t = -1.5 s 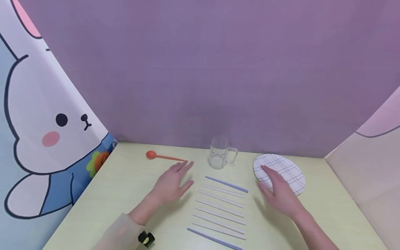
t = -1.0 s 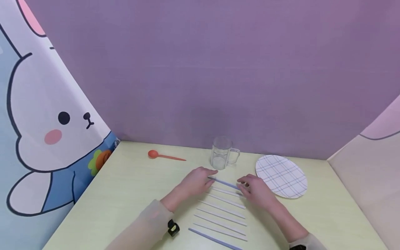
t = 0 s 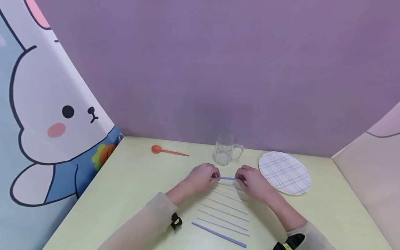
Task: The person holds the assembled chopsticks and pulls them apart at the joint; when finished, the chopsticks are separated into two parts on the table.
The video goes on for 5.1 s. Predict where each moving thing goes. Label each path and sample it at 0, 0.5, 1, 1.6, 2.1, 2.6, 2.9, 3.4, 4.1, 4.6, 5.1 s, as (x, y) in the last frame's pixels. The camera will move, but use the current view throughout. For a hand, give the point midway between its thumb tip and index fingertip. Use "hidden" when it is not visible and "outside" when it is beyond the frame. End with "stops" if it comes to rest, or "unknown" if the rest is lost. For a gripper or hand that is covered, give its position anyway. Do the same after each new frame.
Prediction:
blue chopstick half: (221, 178) (220, 180) (216, 179) (190, 173) (182, 177) (180, 180) stops
blue chopstick half: (239, 179) (241, 183) (249, 184) (278, 186) (289, 198) (290, 203) (290, 206) (294, 210) stops
white chopstick half: (238, 190) (238, 190) (238, 190) (238, 190) (238, 190) (238, 190) (238, 190) (238, 190) (238, 190) (235, 189) (235, 181)
left hand: (217, 180) (218, 182) (212, 180) (187, 175) (179, 179) (176, 180) (177, 180) (191, 175) (218, 181) stops
right hand: (236, 181) (236, 184) (244, 185) (273, 187) (284, 198) (283, 203) (282, 204) (272, 190) (244, 185) (233, 190) (231, 186)

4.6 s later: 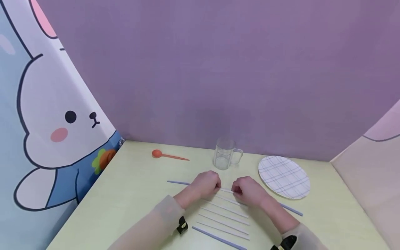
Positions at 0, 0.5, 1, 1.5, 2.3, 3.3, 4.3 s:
white chopstick half: (220, 189) (217, 183) (218, 186) (219, 192) (205, 183) (178, 190) (180, 193)
white chopstick half: (235, 192) (235, 185) (236, 188) (238, 193) (255, 185) (285, 204) (283, 214)
left hand: (217, 189) (217, 186) (219, 190) (219, 195) (206, 188) (181, 192) (181, 194)
right hand: (233, 194) (230, 189) (231, 192) (234, 198) (250, 192) (277, 203) (276, 215)

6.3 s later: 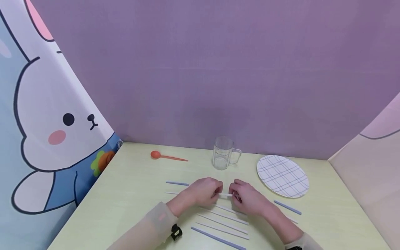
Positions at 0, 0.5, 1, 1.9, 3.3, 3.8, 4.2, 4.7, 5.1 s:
white chopstick half: (218, 194) (217, 192) (217, 191) (217, 194) (218, 194) (218, 195) (218, 196) (218, 196) (200, 192)
white chopstick half: (235, 196) (235, 194) (236, 193) (236, 196) (237, 196) (237, 197) (237, 198) (237, 198) (257, 195)

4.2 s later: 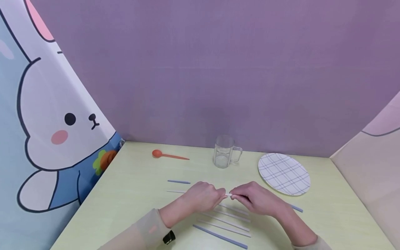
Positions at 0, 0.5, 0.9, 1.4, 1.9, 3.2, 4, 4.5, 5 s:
white chopstick half: (219, 194) (219, 194) (201, 190) (181, 186) (176, 198) hidden (174, 192) stops
white chopstick half: (238, 196) (238, 196) (258, 193) (282, 188) (283, 207) hidden (287, 216) stops
white chopstick half: hidden hidden (213, 203) (213, 203) (213, 203) (213, 203) (215, 199) (214, 193) (215, 193)
white chopstick half: hidden hidden (237, 211) (237, 211) (237, 211) (237, 211) (234, 199) (233, 194) (234, 195)

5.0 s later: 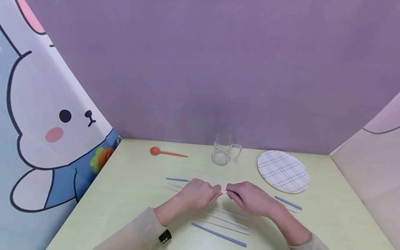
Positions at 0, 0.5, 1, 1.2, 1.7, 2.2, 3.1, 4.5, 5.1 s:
white chopstick half: (214, 192) (216, 195) (215, 197) (216, 196) (217, 197) (216, 197) (185, 187) (175, 196) (173, 195)
white chopstick half: (234, 193) (235, 196) (235, 198) (236, 197) (238, 198) (237, 198) (275, 182) (281, 217) hidden
left hand: (215, 195) (216, 198) (216, 199) (216, 199) (217, 200) (215, 201) (188, 192) (174, 196) (197, 201)
right hand: (229, 197) (231, 200) (232, 201) (232, 201) (234, 202) (232, 202) (269, 187) (273, 217) (257, 208)

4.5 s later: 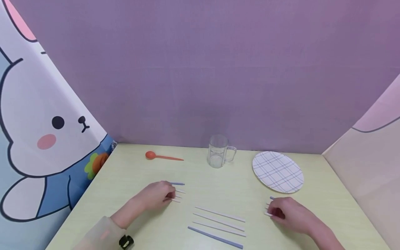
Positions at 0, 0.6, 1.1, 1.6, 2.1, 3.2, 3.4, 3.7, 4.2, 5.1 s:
white chopstick half: (276, 217) hidden hidden (286, 223) hidden hidden hidden hidden hidden hidden
white jointed chopstick: (220, 215) (220, 215) (220, 214) (219, 210) (219, 199) (221, 197) (221, 195) (221, 197) (224, 189) (225, 198)
left hand: (169, 200) (193, 204) (208, 210) (207, 209) (211, 203) (212, 202) (212, 199) (212, 200) (216, 192) (218, 201)
right hand: (268, 217) (252, 209) (229, 213) (227, 211) (222, 204) (227, 202) (226, 201) (227, 201) (229, 196) (231, 204)

